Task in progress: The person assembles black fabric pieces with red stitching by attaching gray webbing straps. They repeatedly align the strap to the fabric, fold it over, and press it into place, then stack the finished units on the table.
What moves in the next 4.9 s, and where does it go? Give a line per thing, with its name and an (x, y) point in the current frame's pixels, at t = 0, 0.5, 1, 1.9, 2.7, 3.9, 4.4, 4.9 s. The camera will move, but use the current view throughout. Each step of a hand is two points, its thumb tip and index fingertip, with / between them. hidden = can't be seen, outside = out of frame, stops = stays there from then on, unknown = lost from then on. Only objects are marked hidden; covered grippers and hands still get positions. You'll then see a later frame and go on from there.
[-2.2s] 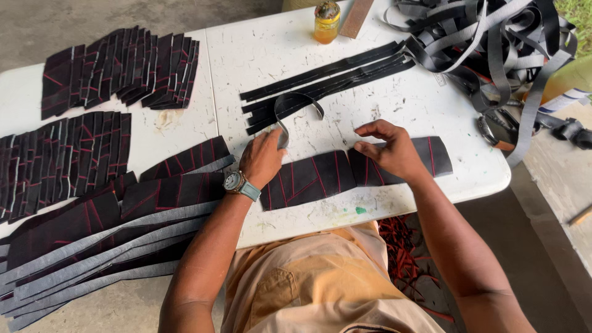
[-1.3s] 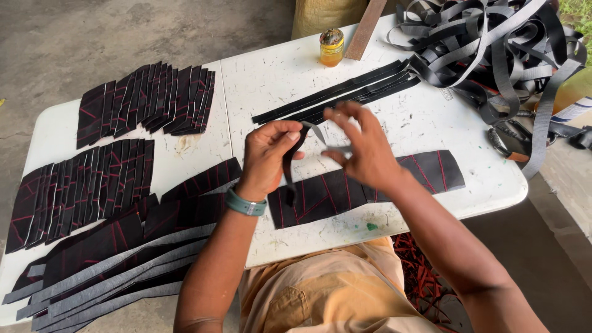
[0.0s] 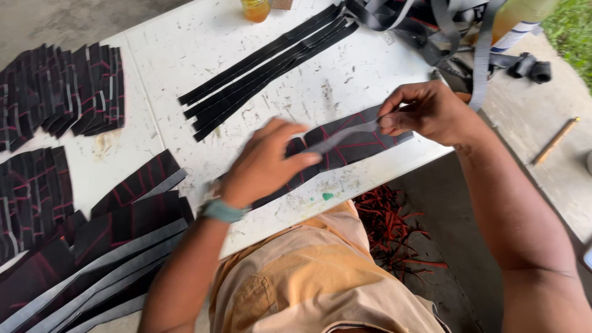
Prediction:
gray webbing strap: (310, 151) (315, 170) (307, 176) (306, 175) (312, 172) (335, 160) (335, 161) (322, 166)
left hand: (313, 162)/(303, 132) (387, 137)/(382, 132) (386, 141)/(379, 138) (386, 141)/(377, 138) (373, 149)/(363, 141) (337, 159)/(325, 153) (336, 159)/(323, 154) (316, 170)/(305, 158)
right hand: (384, 120)/(380, 115) (415, 122)/(425, 107) (416, 128)/(426, 113) (434, 150)/(412, 132) (418, 162)/(395, 138) (404, 172)/(380, 148) (385, 184)/(361, 156) (369, 182)/(352, 156)

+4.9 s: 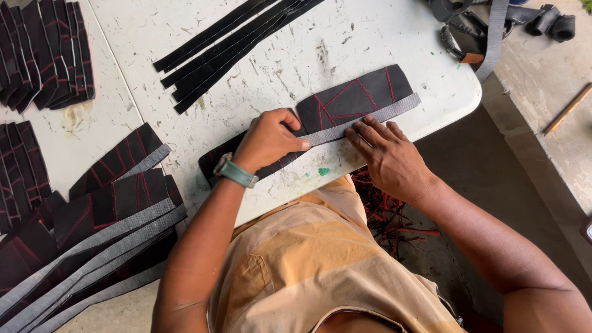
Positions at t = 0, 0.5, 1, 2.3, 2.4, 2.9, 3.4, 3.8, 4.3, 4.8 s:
gray webbing strap: (314, 140) (310, 141) (310, 141) (303, 141) (302, 142) (298, 147) (293, 150) (293, 147) (327, 125) (328, 125)
black fabric piece with red lines: (240, 154) (240, 154) (240, 154) (240, 154) (240, 154) (244, 148) (244, 150) (246, 146) (270, 112) (275, 112)
black fabric piece with red lines: (354, 100) (354, 100) (354, 100) (351, 99) (350, 99) (347, 100) (344, 99) (347, 98) (385, 91) (378, 92)
left hand: (308, 144)/(296, 131) (297, 145)/(286, 144) (298, 145)/(286, 142) (288, 147)/(277, 148) (286, 149)/(275, 147) (287, 154)/(275, 152) (288, 154)/(278, 148) (289, 153)/(277, 146) (307, 129)/(303, 127) (278, 139)/(269, 135)
right hand: (365, 157)/(348, 129) (358, 160)/(336, 136) (339, 160)/(312, 141) (303, 143)/(305, 133) (303, 144)/(305, 134) (302, 146)/(304, 138) (303, 150)/(303, 137) (295, 150)/(300, 133) (327, 124)/(322, 115) (310, 134)/(312, 120)

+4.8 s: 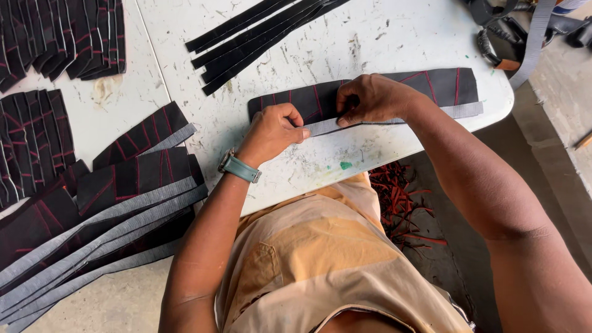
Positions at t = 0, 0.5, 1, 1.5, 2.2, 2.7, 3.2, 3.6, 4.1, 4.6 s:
gray webbing strap: (361, 121) (359, 123) (359, 121) (359, 121) (358, 123) (357, 130) (370, 112) (364, 116) (362, 118) (360, 118)
black fabric piece with red lines: (418, 90) (419, 90) (419, 90) (418, 91) (417, 94) (419, 100) (424, 73) (416, 79) stops
left hand: (308, 133)/(298, 127) (305, 133)/(299, 130) (303, 130)/(296, 125) (304, 130)/(297, 126) (302, 130)/(293, 126) (300, 135)/(292, 134) (300, 139)/(293, 132) (266, 148)/(260, 144) (263, 148)/(256, 144) (267, 146)/(250, 140)
right hand: (340, 129)/(343, 115) (338, 126)/(338, 118) (336, 126)/(340, 115) (335, 128)/(341, 118) (326, 134)/(339, 117) (330, 136)/(340, 117) (345, 159)/(327, 133) (336, 158)/(317, 140) (321, 161)/(299, 141) (306, 167)/(273, 150)

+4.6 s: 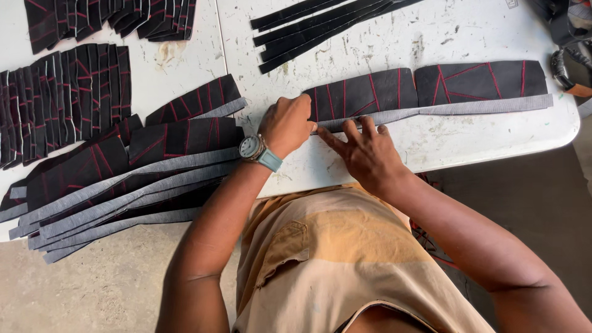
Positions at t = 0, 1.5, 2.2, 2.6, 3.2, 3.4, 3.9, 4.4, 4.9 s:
gray webbing strap: (416, 111) (430, 114) (432, 108) (433, 100) (426, 101) (427, 99) (426, 104) (414, 116) (237, 142)
black fabric piece with red lines: (361, 97) (361, 97) (361, 97) (361, 97) (361, 97) (361, 97) (361, 97) (357, 95) (165, 109)
black fabric piece with red lines: (479, 83) (479, 83) (479, 83) (479, 83) (479, 83) (479, 83) (479, 83) (466, 89) (332, 95)
left hand: (317, 125)/(303, 116) (308, 131)/(303, 127) (317, 129)/(310, 117) (391, 138)/(398, 116) (403, 123)/(411, 103) (396, 125)/(403, 105) (320, 129)/(314, 111) (317, 118)/(298, 99) (113, 138)/(82, 119)
right hand: (351, 151)/(323, 129) (454, 137)/(435, 109) (542, 141)/(546, 96) (426, 141)/(432, 103) (431, 133)/(421, 102) (437, 131)/(422, 102) (470, 136)/(459, 107) (462, 128)/(466, 102) (388, 117)/(393, 86)

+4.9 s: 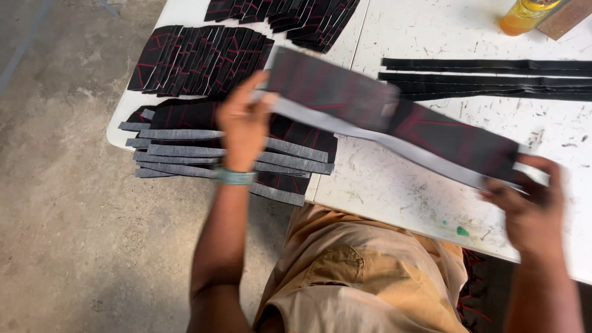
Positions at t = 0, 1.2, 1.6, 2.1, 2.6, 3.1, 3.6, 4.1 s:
gray webbing strap: (381, 138) (254, 111) stops
black fabric piece with red lines: (331, 91) (223, 94) stops
black fabric piece with red lines: (455, 142) (319, 112) stops
dark gray webbing strap: (495, 67) (495, 67) (495, 67) (498, 53) (528, 41) (500, 69) stops
left hand: (274, 95)/(263, 72) (366, 30)/(370, 20) (371, 51)/(366, 44) (392, 57)/(390, 53) (431, 32)/(428, 27) (355, 79)/(348, 73) (330, 40)/(331, 33) outside
right hand: (491, 183)/(509, 159) (442, 165)/(447, 153) (451, 158)/(450, 148) (430, 162)/(430, 153) (444, 149)/(450, 134) (452, 145)/(461, 134) (447, 150)/(446, 138) (447, 147)/(452, 134)

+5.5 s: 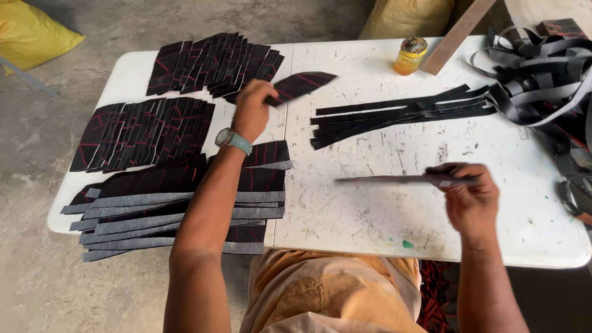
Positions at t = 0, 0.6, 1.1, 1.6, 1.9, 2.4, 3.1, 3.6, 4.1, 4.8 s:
black fabric piece with orange zippered back: (407, 179) (343, 225) (367, 205) (376, 196) (376, 196) (356, 192) (358, 187) (361, 186) (361, 187) (362, 182)
black fabric piece with plain orange back: hidden (209, 116) (218, 94) (315, 65) (457, 162) (448, 191) (466, 195) (463, 196) (462, 197) (464, 193)
left hand: (270, 106)/(278, 95) (209, 137)/(206, 133) (205, 111)/(201, 108) (279, 84)/(278, 85) (445, 221)/(453, 203) (393, 225)/(395, 203) (389, 217)/(395, 208) (391, 218)/(397, 209) (392, 218)/(398, 210) (389, 207)/(401, 209)
right hand: (447, 179)/(451, 174) (382, 257)/(374, 222) (396, 234)/(396, 205) (426, 207)/(433, 153) (476, 188)/(496, 168) (442, 227)/(448, 195) (419, 216)/(419, 201) (415, 217)/(416, 200) (414, 218)/(415, 202) (410, 211)/(411, 207)

